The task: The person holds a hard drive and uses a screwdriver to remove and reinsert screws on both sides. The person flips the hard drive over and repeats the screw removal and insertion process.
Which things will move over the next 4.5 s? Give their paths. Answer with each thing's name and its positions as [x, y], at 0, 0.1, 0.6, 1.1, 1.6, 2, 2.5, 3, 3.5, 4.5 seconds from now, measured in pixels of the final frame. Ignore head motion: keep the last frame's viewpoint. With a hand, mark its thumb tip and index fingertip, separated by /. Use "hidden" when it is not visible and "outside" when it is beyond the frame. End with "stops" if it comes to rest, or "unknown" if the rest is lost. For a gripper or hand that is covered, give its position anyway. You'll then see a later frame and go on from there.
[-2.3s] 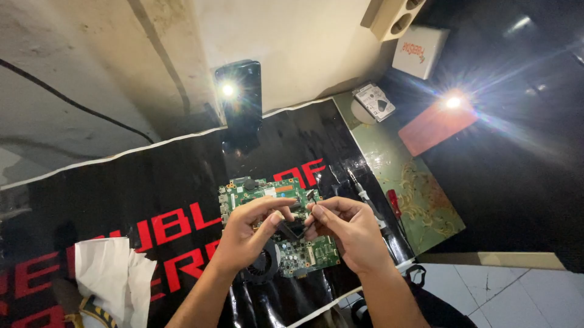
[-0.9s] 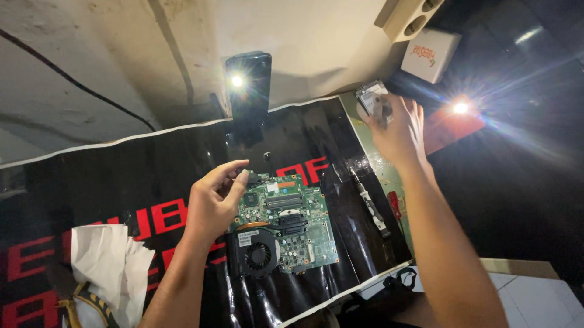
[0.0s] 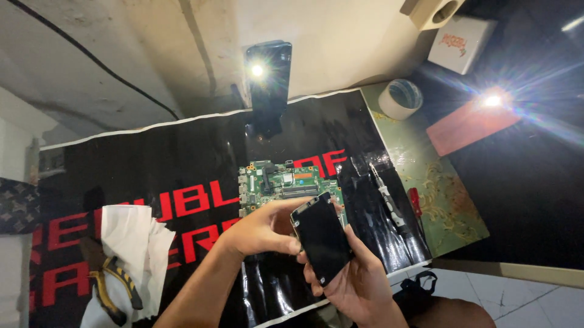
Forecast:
laptop hard drive: [322, 239] [319, 240] [318, 253] [321, 236] [315, 218] [314, 212] [322, 208] [303, 232] [303, 221] [308, 225]
black drive cover sheet: [323, 241] [321, 243] [319, 260] [319, 242] [315, 221] [318, 214] hidden hidden hidden hidden
left hand: [299, 251]/[334, 207] [300, 256]/[335, 214] [293, 266]/[328, 241] [301, 238]/[330, 233] [312, 217]/[326, 203] [302, 202]/[322, 175] [302, 196]/[316, 187] [286, 244]/[329, 196] [291, 241]/[325, 194] [299, 245]/[328, 197]
right hand: [348, 229]/[300, 238] [347, 229]/[301, 234] [347, 227]/[331, 211] [345, 208]/[342, 213] [346, 217]/[361, 193] [324, 247]/[329, 234] [343, 231]/[335, 217] [338, 253]/[321, 239] [310, 274]/[340, 223] [317, 270]/[334, 232]

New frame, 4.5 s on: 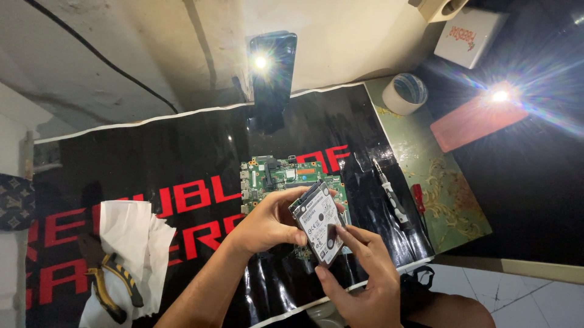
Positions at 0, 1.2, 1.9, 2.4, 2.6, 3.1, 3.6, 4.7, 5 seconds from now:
laptop hard drive: [319, 223] [325, 214] [311, 217] [317, 214] [316, 214] [317, 215] [313, 205] [295, 196] [290, 194]
black drive cover sheet: hidden [326, 214] [312, 217] [318, 216] [317, 215] [318, 216] [314, 207] [290, 206] [285, 217]
left hand: [305, 242]/[332, 193] [302, 222]/[323, 192] [298, 229]/[325, 190] [310, 236]/[322, 182] [310, 237]/[324, 184] [314, 233]/[328, 200] [308, 216]/[327, 192] [273, 174]/[317, 176] [268, 168]/[319, 176]
right hand: [321, 267]/[339, 228] [357, 228]/[312, 225] [332, 235]/[327, 223] [314, 248]/[333, 213] [314, 250]/[337, 215] [313, 250]/[337, 220] [308, 238]/[328, 208] [306, 206]/[307, 205] [298, 248]/[295, 242]

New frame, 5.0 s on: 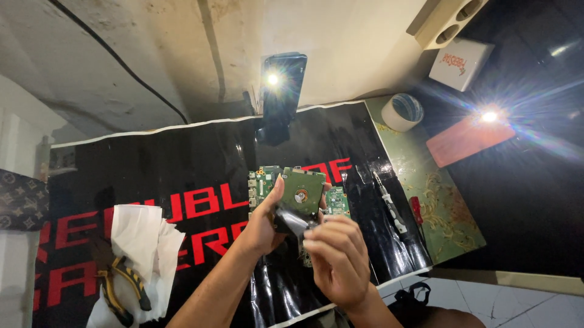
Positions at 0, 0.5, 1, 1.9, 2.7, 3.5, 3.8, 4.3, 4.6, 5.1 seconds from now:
laptop hard drive: [299, 200] [282, 184] [284, 185] [285, 184] [289, 185] [300, 187] [295, 181] [296, 185] [291, 181] [278, 169]
black drive cover sheet: [295, 221] [396, 162] [392, 149] [401, 161] stops
gray and black precision screwdriver: [396, 206] [396, 206] [396, 206] [396, 206] [386, 199] [375, 194] [381, 198] [402, 207] [363, 150] [330, 128]
left hand: [280, 176]/[326, 185] [256, 163]/[305, 161] [258, 164]/[306, 163] [257, 162]/[306, 161] [261, 167]/[312, 169] [268, 171]/[319, 165] [266, 167]/[309, 162] [261, 170]/[312, 170] [267, 170]/[300, 164] [256, 159]/[283, 150]
right hand: [309, 249]/[306, 244] [419, 158]/[423, 164] [389, 162]/[389, 158] [420, 182]/[420, 167] [392, 212]/[390, 203] [382, 209]/[388, 202] [396, 209]/[407, 200] [425, 206]/[446, 193] [364, 151]/[404, 122] [336, 130]/[368, 102]

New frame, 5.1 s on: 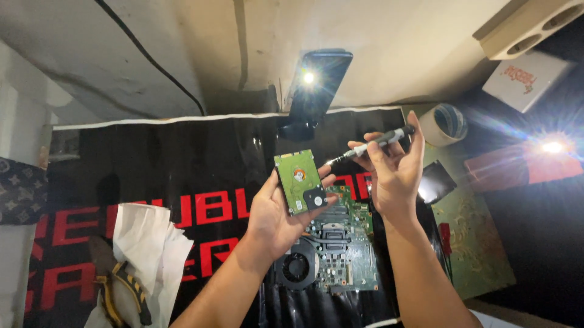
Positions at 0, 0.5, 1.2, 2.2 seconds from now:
laptop hard drive: [300, 182] [309, 186] [317, 190] [313, 188]
gray and black precision screwdriver: [370, 147] [372, 152] [360, 159] [381, 164]
left hand: [277, 168]/[308, 160] [287, 165]/[321, 163] [297, 169]/[333, 176] [291, 167]/[328, 167]
right hand: [372, 145]/[413, 116] [364, 158]/[423, 120] [353, 166]/[410, 127] [384, 172]/[399, 159]

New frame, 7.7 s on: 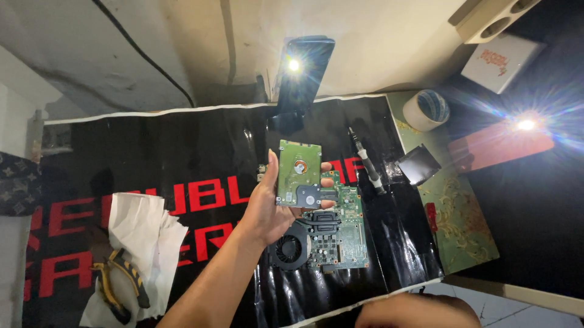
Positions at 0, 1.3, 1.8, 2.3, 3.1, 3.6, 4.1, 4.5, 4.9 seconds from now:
laptop hard drive: [299, 174] [291, 179] [291, 182] [291, 183] [298, 184] stops
gray and black precision screwdriver: [366, 160] [403, 132] [375, 145] [372, 146] [369, 142] [371, 147] stops
left hand: [272, 152]/[320, 154] [273, 153]/[317, 152] [277, 155]/[322, 158] [278, 154]/[322, 159] [283, 159]/[321, 155] stops
right hand: outside [401, 133]/[411, 124] [380, 143]/[419, 116] [374, 146]/[413, 118] [368, 147]/[416, 118] [370, 149]/[407, 127] [381, 148]/[409, 119] [376, 147]/[409, 122] [373, 147]/[412, 122]

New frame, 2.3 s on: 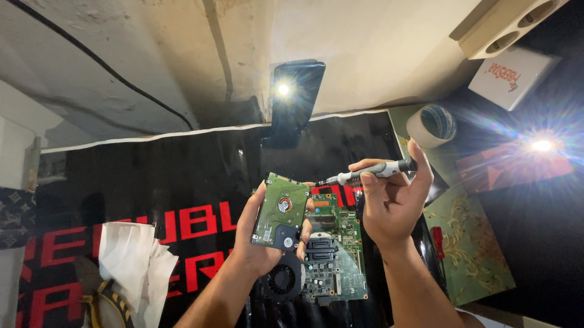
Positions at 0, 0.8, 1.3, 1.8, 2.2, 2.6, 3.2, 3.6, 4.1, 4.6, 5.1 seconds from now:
laptop hard drive: [281, 212] [288, 213] [288, 214] [289, 215] [288, 215] [290, 216] [299, 221] [302, 223] [305, 224] [308, 226] [296, 214]
gray and black precision screwdriver: [365, 174] [363, 170] [365, 173] [365, 174] [366, 174] [368, 174] [364, 178] [361, 177] [360, 178] [363, 179] [380, 162]
left hand: [266, 182]/[314, 185] [272, 188]/[314, 181] [272, 188]/[314, 183] [274, 189]/[315, 184] [273, 189]/[317, 192] [275, 188]/[319, 187] [288, 191]/[326, 188] [293, 192]/[329, 187] [298, 194]/[330, 188] [301, 195]/[331, 207] [279, 186]/[318, 181]
right hand: [367, 175]/[408, 146] [362, 174]/[412, 145] [364, 175]/[403, 153] [374, 177]/[403, 148] [369, 176]/[404, 150] [366, 175]/[407, 151] [375, 181]/[425, 157] [372, 180]/[419, 153] [370, 181]/[410, 157] [368, 182]/[409, 161] [393, 163]/[410, 167]

